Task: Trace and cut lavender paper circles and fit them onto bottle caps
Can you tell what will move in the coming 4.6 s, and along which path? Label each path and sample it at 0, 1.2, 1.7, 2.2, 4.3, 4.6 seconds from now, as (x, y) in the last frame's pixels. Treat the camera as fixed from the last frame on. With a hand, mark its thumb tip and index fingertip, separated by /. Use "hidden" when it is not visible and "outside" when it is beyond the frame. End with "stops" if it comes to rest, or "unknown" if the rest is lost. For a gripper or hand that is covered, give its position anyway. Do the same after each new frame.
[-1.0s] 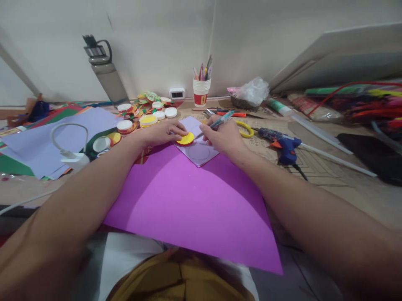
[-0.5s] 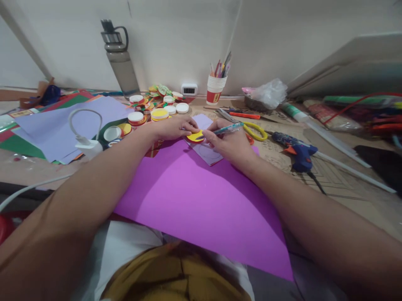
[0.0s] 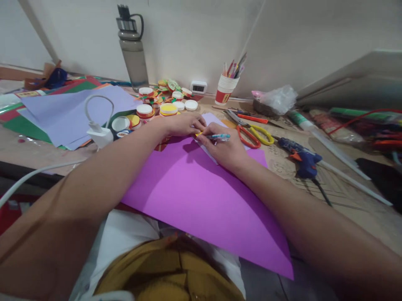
yellow-topped bottle cap: (199, 134) (205, 134) (205, 134) (205, 134) (194, 115) (197, 116)
lavender paper with traced circles: (212, 127) (212, 127) (212, 127) (212, 127) (212, 141) (212, 154)
teal pen: (216, 137) (236, 132) (241, 128) (245, 126) hidden (237, 123)
right hand: (198, 137)/(202, 140) (213, 135)/(219, 139) (219, 130)/(225, 135) (223, 125)/(228, 132) unknown

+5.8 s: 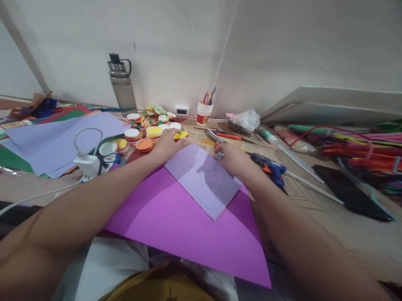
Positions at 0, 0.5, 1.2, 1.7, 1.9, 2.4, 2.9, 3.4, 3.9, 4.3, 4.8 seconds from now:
yellow-topped bottle cap: (181, 135) (188, 146) (189, 154) (183, 152) (182, 151) (182, 137) (185, 147) (184, 151) stops
teal pen: (219, 151) (215, 152) (209, 158) (208, 159) (208, 159) (212, 153) (214, 155) (204, 157) (200, 163) stops
left hand: (184, 137)/(182, 131) (189, 154)/(192, 137) (186, 164)/(193, 141) (182, 161)/(189, 142) (180, 160)/(187, 140) (183, 146)/(182, 128) (183, 155)/(186, 136) (184, 160)/(186, 142) (177, 134)/(178, 139) (176, 138)/(179, 139) (175, 135)/(179, 135)
right hand: (217, 155)/(214, 153) (207, 149)/(205, 145) (199, 159)/(199, 152) (198, 162)/(200, 151) (198, 163)/(200, 152) (201, 158)/(206, 147) (209, 154)/(213, 148) (194, 152)/(192, 146) (190, 158)/(185, 153) stops

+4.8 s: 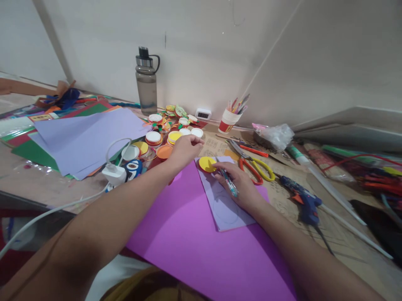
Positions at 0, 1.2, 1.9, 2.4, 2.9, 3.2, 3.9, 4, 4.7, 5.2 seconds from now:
teal pen: (228, 181) (232, 179) (232, 181) (233, 181) (233, 181) (232, 182) (228, 181) (229, 179) (220, 161) (218, 160)
left hand: (202, 145)/(205, 145) (207, 154)/(207, 156) (200, 129)/(200, 134) (183, 106)/(189, 110) (180, 108)/(186, 111) (185, 113)/(189, 118) (205, 164)/(199, 162) (203, 165)/(199, 162) stops
right hand: (216, 175)/(211, 167) (218, 172)/(213, 166) (218, 173)/(213, 167) (218, 175)/(215, 167) (218, 176)/(215, 168) (217, 177)/(214, 168) (216, 173)/(211, 167) (216, 172)/(212, 166) (213, 155)/(211, 152) (210, 154)/(209, 153)

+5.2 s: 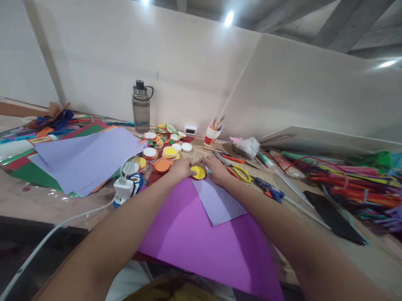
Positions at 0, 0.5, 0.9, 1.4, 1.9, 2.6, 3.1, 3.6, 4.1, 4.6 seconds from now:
yellow-topped bottle cap: (198, 173) (198, 173) (198, 173) (198, 174) (198, 174) (208, 172) (215, 153) (209, 142) (211, 145) (210, 147)
lavender paper with traced circles: (217, 198) (216, 198) (215, 200) (213, 202) (211, 202) (221, 202) (237, 170) (226, 137) (230, 137) (233, 138)
teal pen: (207, 170) (207, 168) (205, 165) (206, 162) (205, 161) (218, 158) (295, 163) (258, 168) (250, 176) (255, 174)
left hand: (195, 174)/(192, 170) (194, 174)/(192, 168) (194, 175)/(192, 168) (194, 175)/(192, 169) (194, 175)/(193, 168) (206, 174)/(208, 169) (217, 157)/(217, 148) (211, 145)/(209, 132) (212, 152)/(215, 139) (215, 153)/(217, 141)
right hand: (201, 165)/(200, 164) (202, 164)/(200, 164) (202, 163)/(202, 162) (201, 160)/(203, 160) (202, 159)/(204, 159) (214, 152)/(215, 151) (279, 144)/(265, 134) (235, 152)/(238, 145) (224, 161)/(224, 158) (228, 158)/(229, 155)

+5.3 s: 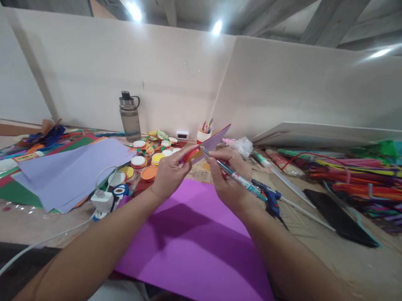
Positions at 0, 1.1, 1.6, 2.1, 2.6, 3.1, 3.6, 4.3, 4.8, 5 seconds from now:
lavender paper with traced circles: (211, 142) (215, 152) (216, 146) (218, 145) (221, 151) (220, 153) (219, 154) (215, 157) stops
teal pen: (236, 176) (249, 169) (243, 172) (236, 176) (243, 174) (231, 178) (219, 183) (208, 191) (212, 187) (217, 183)
left hand: (194, 159)/(198, 146) (194, 160)/(196, 145) (193, 153)/(192, 138) (192, 152)/(187, 136) (196, 157)/(193, 142) (191, 154)/(189, 141) (187, 152)/(185, 141) (186, 153)/(184, 145) stops
right hand: (210, 160)/(209, 157) (221, 155)/(219, 154) (218, 156)/(216, 156) (215, 159)/(213, 158) (217, 158)/(215, 156) (209, 160)/(207, 160) (202, 167)/(201, 169) (191, 177)/(190, 178) (194, 174)/(192, 174) (198, 170)/(197, 172)

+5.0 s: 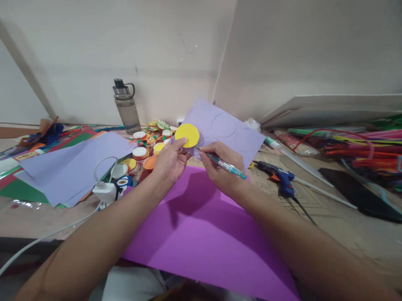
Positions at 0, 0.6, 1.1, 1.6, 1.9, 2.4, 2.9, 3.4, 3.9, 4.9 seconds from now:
yellow-topped bottle cap: (187, 135) (188, 135) (195, 140) (199, 142) (197, 141) (192, 137) (187, 134) (174, 128) (179, 129) (174, 124)
lavender paper with traced circles: (220, 137) (223, 132) (221, 135) (223, 138) (222, 136) (223, 131) (222, 129) (210, 125) (199, 123) (214, 111)
teal pen: (224, 165) (234, 157) (256, 151) (256, 154) (253, 153) (247, 156) (237, 163) (265, 153) (253, 145) hidden
left hand: (188, 138)/(185, 129) (189, 137)/(185, 125) (198, 142)/(195, 130) (203, 145)/(200, 132) (199, 142)/(196, 130) (195, 139)/(190, 124) (188, 136)/(183, 122) (175, 130)/(170, 125) (184, 130)/(174, 114) (175, 127)/(171, 121)
right hand: (202, 153)/(200, 155) (210, 146)/(208, 147) (225, 138)/(224, 139) (223, 140)/(222, 140) (222, 139)/(222, 141) (219, 141)/(218, 144) (213, 147)/(211, 148) (245, 128)/(241, 125) (228, 132)/(236, 123) unknown

